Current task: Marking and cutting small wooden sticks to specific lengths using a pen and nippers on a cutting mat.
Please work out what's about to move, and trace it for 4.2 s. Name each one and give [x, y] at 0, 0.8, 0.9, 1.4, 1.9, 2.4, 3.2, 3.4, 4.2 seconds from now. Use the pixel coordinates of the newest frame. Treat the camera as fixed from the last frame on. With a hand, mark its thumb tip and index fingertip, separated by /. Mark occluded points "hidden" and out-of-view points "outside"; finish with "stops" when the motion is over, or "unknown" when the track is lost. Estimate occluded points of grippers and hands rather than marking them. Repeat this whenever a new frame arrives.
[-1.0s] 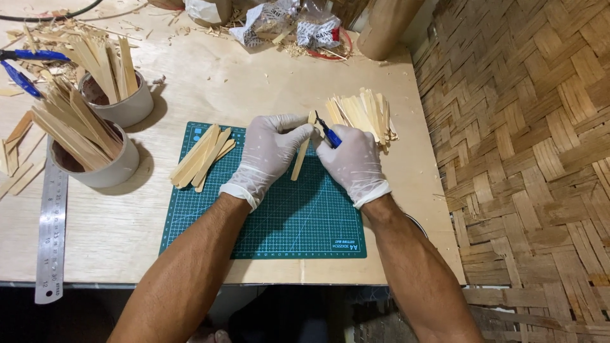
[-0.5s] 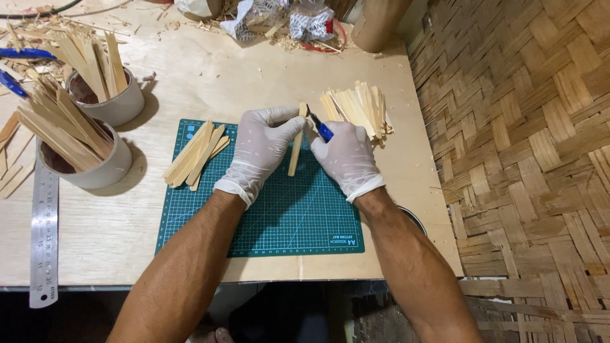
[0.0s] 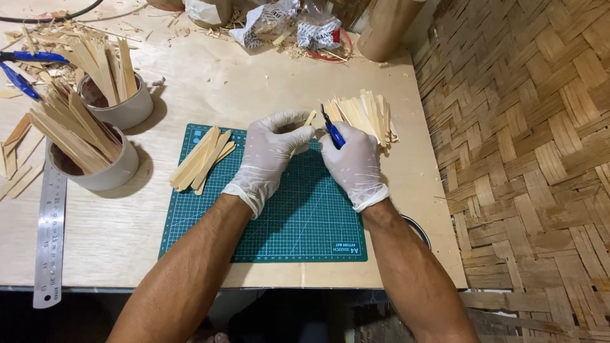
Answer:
blue-handled nippers: [333, 131] [328, 135] [329, 135] [327, 136] [328, 134] [324, 133] [399, 112] [376, 120] [352, 119]
flat wooden stick: [304, 131] [298, 145] [299, 146] [297, 144] [298, 144] [297, 147] [340, 126] [340, 126] hidden
left hand: [320, 128]/[310, 111] [318, 124]/[314, 111] [317, 124]/[314, 111] [317, 124]/[314, 111] [318, 123]/[313, 112] [318, 123]/[310, 114] [238, 124]/[230, 116] [271, 119]/[265, 110] [304, 108]/[295, 91]
right hand: [323, 133]/[326, 137] [316, 137]/[318, 137] [316, 137]/[318, 137] [314, 137]/[316, 137] [313, 137]/[321, 143] [318, 132]/[324, 148] [375, 127]/[379, 121] [362, 135]/[363, 127] [318, 139]/[328, 123]

